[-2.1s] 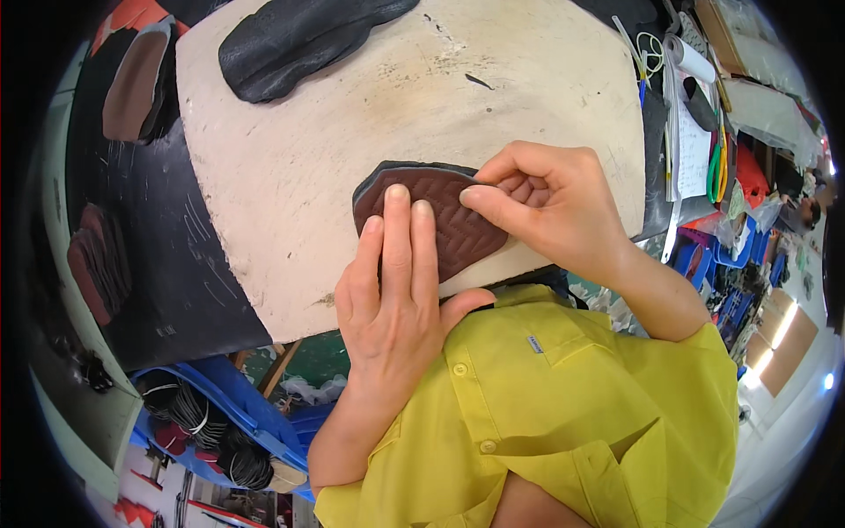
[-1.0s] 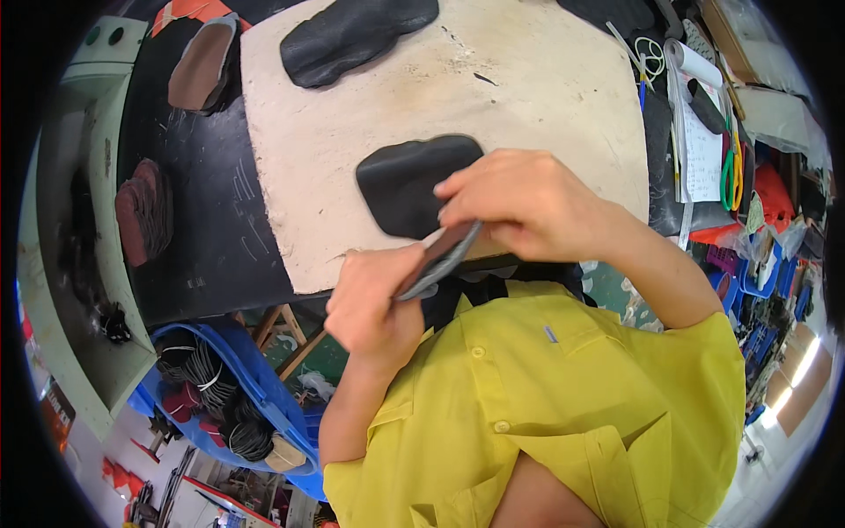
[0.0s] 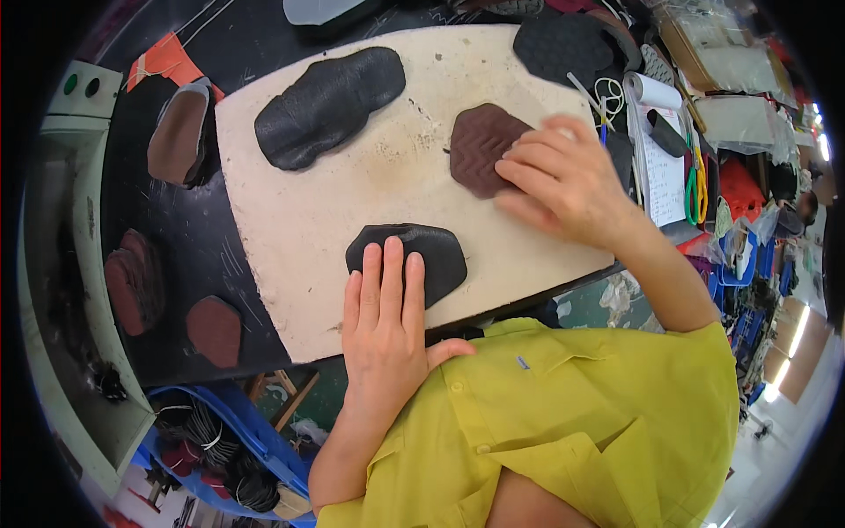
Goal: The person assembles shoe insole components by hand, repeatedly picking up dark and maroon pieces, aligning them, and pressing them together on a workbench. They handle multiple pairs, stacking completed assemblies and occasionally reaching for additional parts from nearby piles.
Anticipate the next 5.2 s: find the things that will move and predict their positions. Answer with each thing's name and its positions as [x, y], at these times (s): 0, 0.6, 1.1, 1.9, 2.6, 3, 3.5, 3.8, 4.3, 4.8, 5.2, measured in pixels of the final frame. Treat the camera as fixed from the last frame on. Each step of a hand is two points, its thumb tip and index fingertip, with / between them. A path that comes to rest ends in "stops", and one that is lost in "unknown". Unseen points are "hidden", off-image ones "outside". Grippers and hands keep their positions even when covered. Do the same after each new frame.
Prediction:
maroon quilted insole piece: [488, 149] [473, 183] [509, 213] [419, 272] [417, 270] [418, 270] [411, 270] [416, 267] [413, 264] [410, 304] [424, 327]
black leather insole piece: [409, 261] [409, 261] [409, 261] [409, 261] [409, 261] [409, 261] [409, 261] [409, 274] [409, 295] [409, 318] [424, 343]
left hand: [470, 346]/[409, 256] [480, 333]/[422, 255] [477, 316]/[424, 261] [438, 327]/[418, 306] [412, 339]/[410, 322] [445, 345]/[409, 313] [424, 303]/[387, 266] [454, 310]/[397, 260] [479, 343]/[434, 257] [387, 314]/[328, 278] [394, 340]/[391, 330]
right hand: [518, 167]/[513, 142] [484, 181]/[467, 138] [523, 196]/[518, 175] [411, 258]/[418, 253] [412, 251]/[415, 237] [407, 256]/[408, 237] [442, 276]/[434, 257] [437, 245]/[448, 238] [449, 244]/[459, 234] [468, 283]/[467, 281] [445, 330]/[433, 321]

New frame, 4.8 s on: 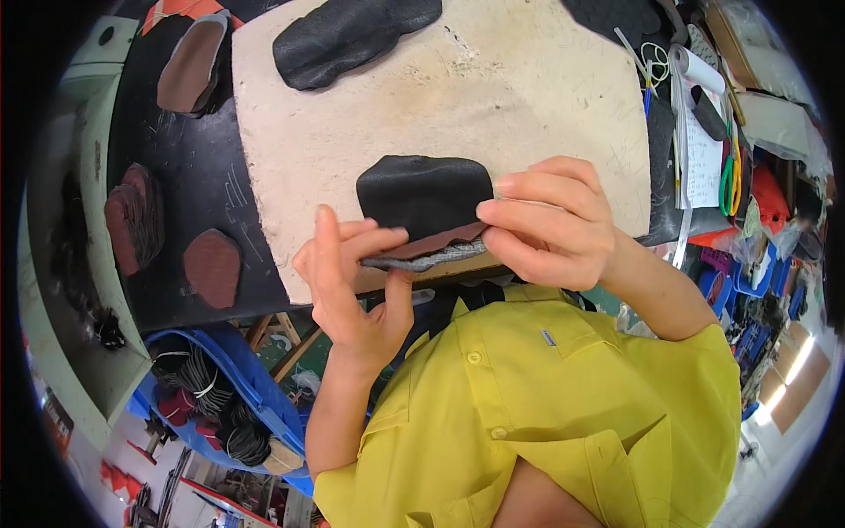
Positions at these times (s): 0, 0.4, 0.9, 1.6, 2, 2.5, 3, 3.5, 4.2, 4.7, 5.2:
maroon quilted insole piece: [428, 249] [441, 276] [215, 268] stops
maroon quilted insole piece: hidden hidden hidden [526, 42] [471, 182] [420, 230] [421, 224] [415, 216] [424, 212] [428, 208] [414, 245]
stack of maroon quilted pieces: hidden hidden outside [530, 48] stops
black leather insole piece: [428, 260] [442, 288] hidden hidden hidden hidden hidden hidden hidden hidden hidden
black leather insole piece: [424, 195] [424, 195] [424, 195] [424, 195] [424, 195] [424, 195] [424, 195] [424, 195] hidden hidden [409, 251]
left hand: [402, 254]/[340, 202] [408, 283]/[406, 269] [193, 294]/[170, 294] [494, 300]/[439, 219] [484, 276]/[435, 230] [438, 292]/[422, 274] [437, 292]/[425, 271] [431, 259]/[409, 225] [488, 279]/[422, 207] [488, 311]/[465, 206] [388, 253]/[355, 211]
right hand: [497, 228]/[498, 223] [468, 275]/[456, 263] outside [550, 40]/outside [535, 139]/[494, 99] [428, 198]/[442, 193] [432, 205]/[441, 188] [428, 207]/[433, 184] [467, 200]/[486, 196] [482, 201]/[488, 188] [486, 248]/[481, 237]

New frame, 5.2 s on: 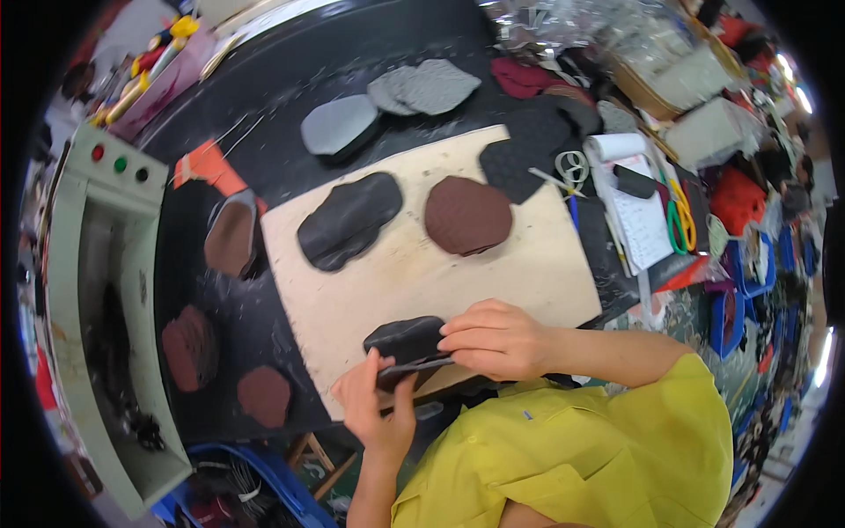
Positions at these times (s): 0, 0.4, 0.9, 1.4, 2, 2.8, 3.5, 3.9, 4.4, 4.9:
maroon quilted insole piece: [415, 368] [408, 376] [448, 401] [378, 428] [271, 389] [256, 395] stops
black leather insole piece: [415, 374] [413, 379] [443, 411] hidden hidden hidden hidden hidden hidden hidden
bunch of grey quilted pieces: [422, 87] [422, 87] [422, 87] [422, 87] [422, 87] [422, 87] [422, 87] [408, 86] [441, 82] [444, 81]
left hand: [401, 377]/[373, 351] [391, 384]/[384, 383] [427, 418]/[415, 412] [319, 446]/[301, 450] [260, 369]/[246, 361] [366, 305]/[370, 285] [337, 327]/[337, 310] [353, 326]/[356, 309] [346, 345]/[339, 332] [275, 236]/[237, 221]
right hand: [466, 362]/[459, 356] [444, 370]/[416, 340] [454, 405]/[423, 399] [432, 383]/[430, 371] [457, 233]/[467, 191] [552, 127]/[563, 107] [560, 99]/[567, 80] [431, 111]/[411, 85] [480, 107]/[471, 78] [373, 203]/[348, 180]

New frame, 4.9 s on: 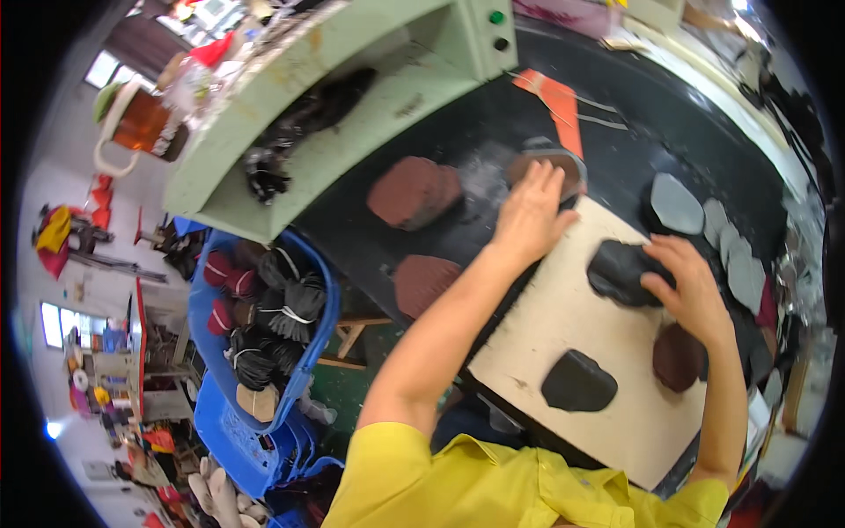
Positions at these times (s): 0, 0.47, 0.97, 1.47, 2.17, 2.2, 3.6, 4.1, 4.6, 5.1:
maroon quilted insole piece: hidden hidden hidden hidden hidden hidden [662, 342] [644, 400] [589, 386] [576, 395]
smooth brown insole piece: [544, 173] [554, 160] [570, 162] [538, 164] [538, 173] stops
left hand: [571, 215]/[559, 172] [542, 172]/[545, 161] [563, 177]/[563, 166] [585, 205]/[586, 191] [594, 275]/[608, 254] [591, 277]/[605, 258] [564, 425]/[581, 366] [559, 456]/[587, 388] [543, 436]/[548, 408] [533, 428]/[536, 414]
right hand: [653, 283]/[656, 251] [649, 289]/[654, 257] [661, 282]/[667, 247] [664, 271]/[676, 236] [689, 282]/[707, 254] [702, 292]/[716, 271] [666, 355]/[674, 337] [652, 397]/[657, 381] [593, 378]/[591, 375] [579, 382]/[580, 380]

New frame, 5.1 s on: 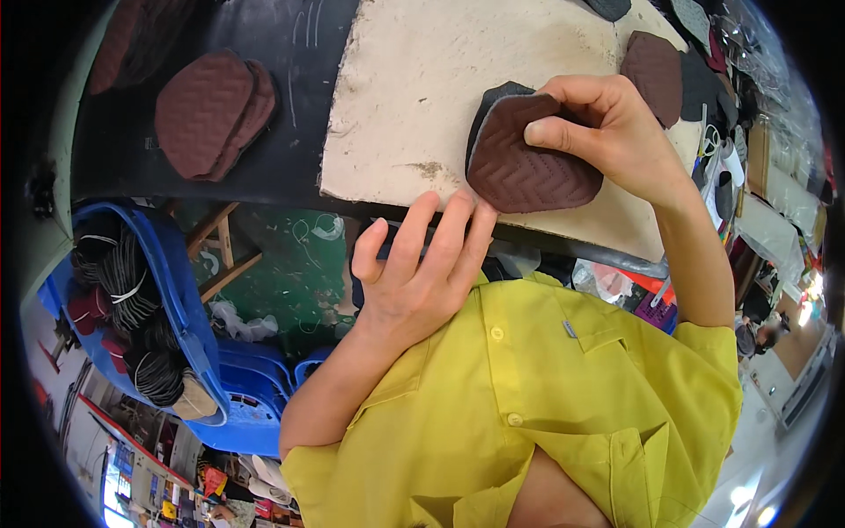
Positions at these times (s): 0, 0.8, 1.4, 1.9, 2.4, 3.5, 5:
maroon quilted insole piece: [531, 157] [526, 151] [522, 149] [512, 149] [548, 200] [510, 235] hidden
black leather insole piece: [494, 99] [494, 99] [494, 99] [504, 155] [514, 225] [495, 207] hidden
left hand: [481, 233]/[475, 210] [504, 245]/[487, 209] [530, 201]/[510, 142] [541, 255]/[542, 164] [493, 210]/[507, 182] [483, 221]/[473, 195] outside
right hand: [528, 134]/[525, 132] [521, 134]/[525, 114] [565, 164]/[574, 148] [561, 145]/[574, 146] [583, 210]/[603, 197] [525, 229]/[518, 203] [710, 177]/[721, 168]

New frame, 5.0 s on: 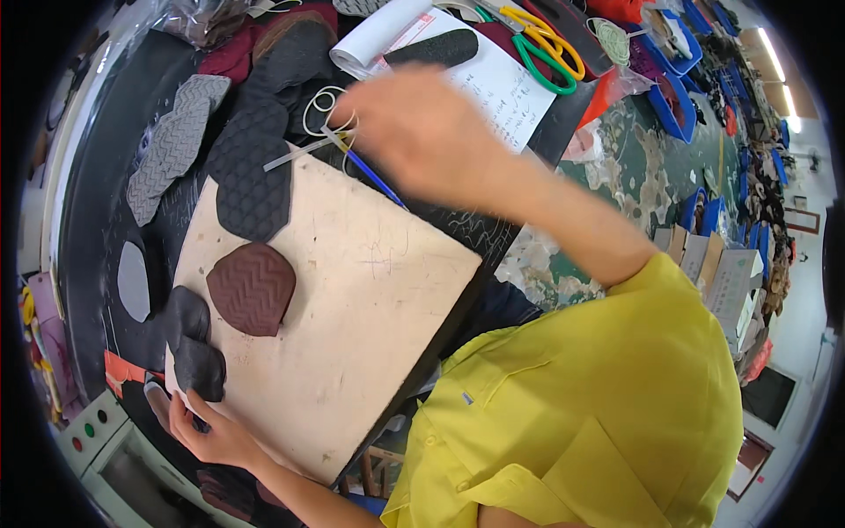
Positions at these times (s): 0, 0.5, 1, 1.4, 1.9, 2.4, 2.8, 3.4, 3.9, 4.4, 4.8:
metal ruler: hidden [545, 179] [545, 179] [545, 179] [545, 172] [556, 163] [565, 155] stops
left hand: [191, 392]/[171, 391] [213, 398]/[199, 383] [210, 403]/[200, 390] [202, 406]/[199, 394] [211, 407]/[201, 395] [206, 407]/[203, 399] [207, 407]/[202, 397] [205, 405]/[200, 397] [202, 407]/[201, 401] [175, 430]/[175, 423] [249, 463]/[232, 453]
right hand: [362, 151]/[346, 129] outside [517, 8]/outside [518, 108]/[517, 99] [547, 197]/[549, 165] [523, 181]/[522, 149] [489, 212]/[490, 157] stops

